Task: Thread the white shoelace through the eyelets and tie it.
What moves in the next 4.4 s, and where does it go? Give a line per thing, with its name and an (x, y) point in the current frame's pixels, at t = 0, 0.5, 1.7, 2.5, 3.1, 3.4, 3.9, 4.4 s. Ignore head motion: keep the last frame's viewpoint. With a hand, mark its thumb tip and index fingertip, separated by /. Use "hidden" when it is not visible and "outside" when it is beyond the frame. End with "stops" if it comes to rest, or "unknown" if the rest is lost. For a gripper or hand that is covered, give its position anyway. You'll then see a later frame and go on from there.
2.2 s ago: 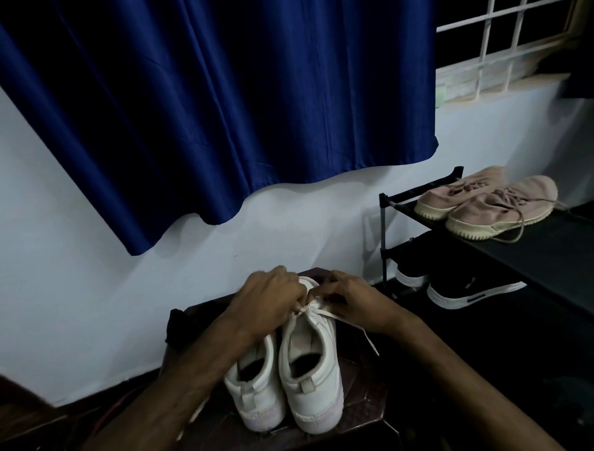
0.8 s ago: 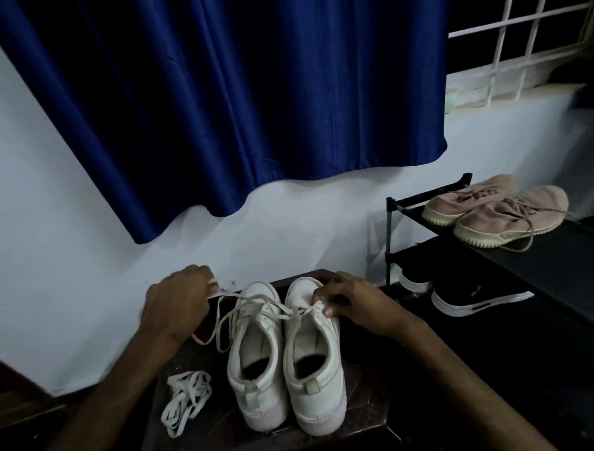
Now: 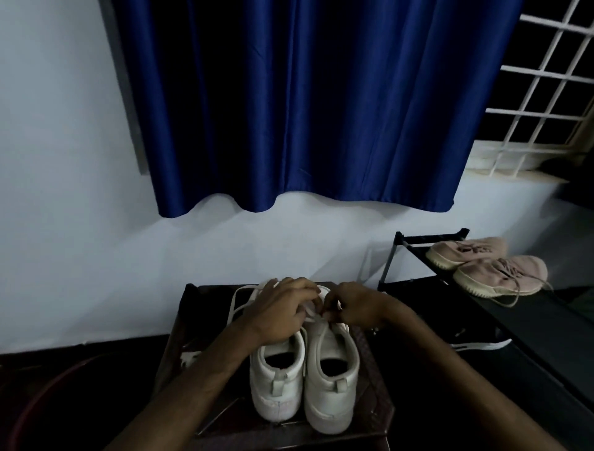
white shoelace: (314, 314) (331, 302) (332, 307) (358, 292) (337, 311) (352, 315) (351, 301) (325, 312)
right hand: (325, 317)/(323, 316) (338, 296)/(337, 299) (336, 306)/(332, 299) (374, 277)/(372, 265) (340, 296)/(336, 294) (338, 305)/(336, 299) (361, 280)/(354, 282) (327, 309)/(323, 303)

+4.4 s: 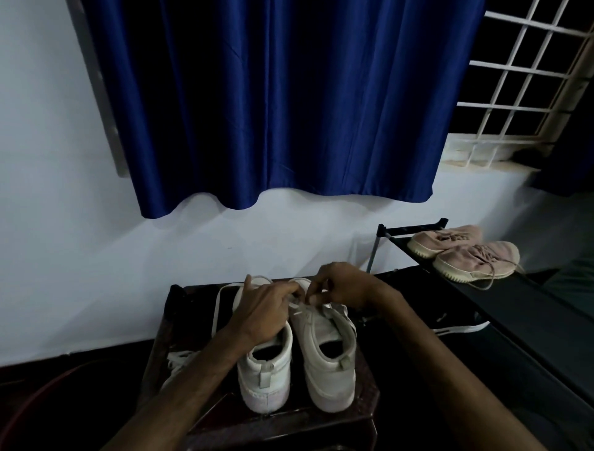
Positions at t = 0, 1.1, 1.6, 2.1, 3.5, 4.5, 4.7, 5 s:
white shoelace: (311, 304) (359, 293) (335, 311) (338, 313) (304, 287) (291, 277) (286, 294) (323, 304)
white sneaker: (326, 350) (319, 352) (319, 350) (319, 348) (309, 349) stops
left hand: (282, 296)/(304, 294) (297, 296)/(297, 294) (300, 292)/(297, 293) (321, 296)/(317, 295) (267, 256)/(282, 252) (257, 239)/(265, 240) (268, 261)/(277, 259) (316, 296)/(320, 294)
right hand: (312, 301)/(309, 296) (344, 256)/(337, 259) (334, 311)/(333, 312) (335, 291)/(334, 288) (326, 308)/(316, 295) (324, 305)/(316, 295) stops

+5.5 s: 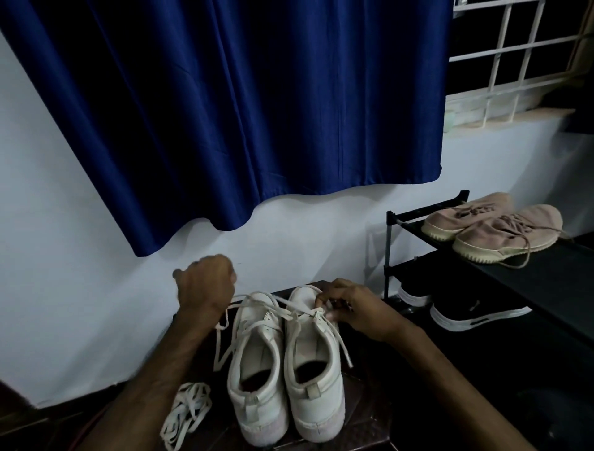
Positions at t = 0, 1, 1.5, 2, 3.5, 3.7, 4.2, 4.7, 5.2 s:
white shoelace: (260, 303) (271, 307) (297, 306) (325, 294) (336, 298) (296, 309) (327, 304) (325, 293) (293, 306)
left hand: (222, 275)/(231, 270) (259, 293)/(262, 297) (282, 304)/(296, 302) (273, 314)/(298, 306) (271, 313)/(293, 304) (270, 308)/(293, 297) (273, 307)/(292, 302) (273, 303)/(290, 302) (267, 302)/(291, 300)
right hand: (325, 318)/(314, 307) (322, 314)/(315, 308) (310, 315)/(302, 315) (349, 288)/(347, 286) (347, 282)/(347, 276) (305, 314)/(298, 309) (316, 287)/(311, 286) (338, 275)/(335, 275) (309, 305)/(298, 305)

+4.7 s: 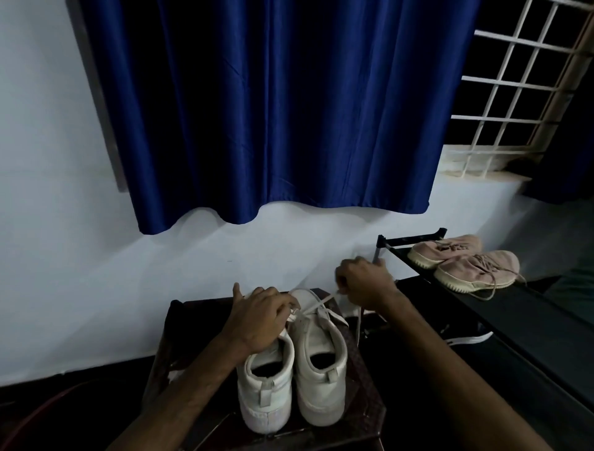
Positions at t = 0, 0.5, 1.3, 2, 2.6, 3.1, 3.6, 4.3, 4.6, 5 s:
white shoelace: (329, 299) (298, 308) (325, 308) (302, 299) (289, 283) (313, 311) (305, 302) (292, 301) (322, 310) (289, 300)
left hand: (287, 301)/(297, 303) (281, 300)/(298, 302) (319, 307)/(316, 304) (282, 283)/(289, 281) (258, 249)/(263, 251) (315, 301)/(315, 295) (314, 296)/(315, 291) (297, 283)/(297, 280) (316, 300)/(308, 298) (291, 282)/(288, 275)
right hand: (343, 285)/(340, 285) (314, 308)/(304, 307) (332, 298)/(325, 301) (320, 306)/(316, 304) stops

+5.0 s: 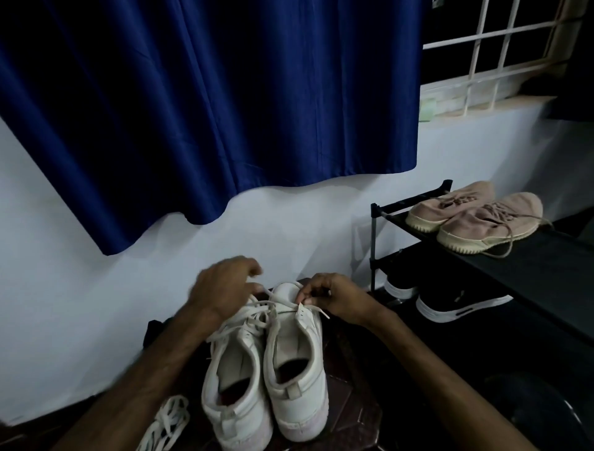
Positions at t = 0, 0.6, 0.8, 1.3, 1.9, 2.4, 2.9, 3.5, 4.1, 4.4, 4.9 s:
white shoelace: (264, 301) (250, 300) (257, 308) (250, 309) (259, 301) (256, 305) (267, 294) (298, 279) (309, 276) (281, 298) (317, 279)
left hand: (261, 281)/(259, 273) (229, 268)/(238, 269) (258, 285)/(261, 286) (263, 255)/(263, 260) (250, 270)/(255, 266) (236, 278)/(254, 275) (259, 284)/(272, 278) (246, 299)/(273, 297) (245, 301)/(272, 299) (239, 297)/(273, 288) (256, 295)/(284, 292)
right hand: (304, 301)/(299, 298) (305, 302)/(300, 300) (305, 302)/(299, 301) (272, 306)/(272, 304) (299, 276)/(292, 269) (299, 277)/(290, 277) (297, 300)/(288, 298) (332, 263)/(322, 261) (336, 263)/(330, 263) (288, 305)/(284, 300) (347, 267)/(342, 262)

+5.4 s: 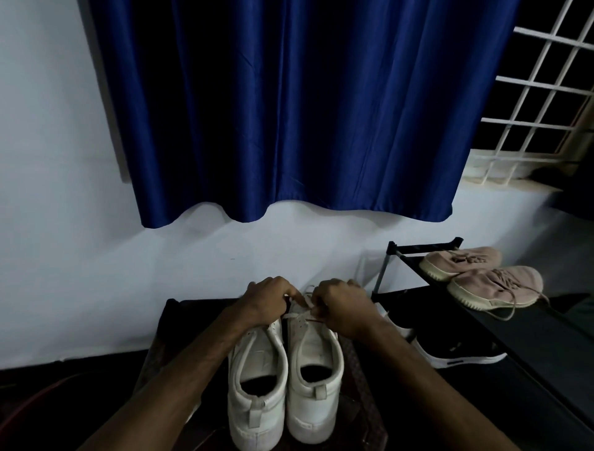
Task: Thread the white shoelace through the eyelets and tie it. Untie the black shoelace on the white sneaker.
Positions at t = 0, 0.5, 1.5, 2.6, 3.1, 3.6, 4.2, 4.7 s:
white shoelace: (306, 314) (329, 253) (186, 192) (147, 382) (153, 387) (164, 386) (165, 389) (167, 391)
left hand: (279, 299)/(306, 301) (298, 264)/(311, 261) (186, 193)/(210, 215) (159, 365)/(159, 370) (174, 373)/(158, 394) (175, 365)/(181, 373) (157, 355)/(179, 350) (266, 353)/(253, 315)
right hand: (314, 306)/(315, 301) (335, 247)/(337, 250) (221, 157)/(200, 148) (176, 384)/(166, 375) (169, 388)/(169, 365) (180, 392)/(183, 365) (166, 371)/(164, 348) (302, 316)/(300, 324)

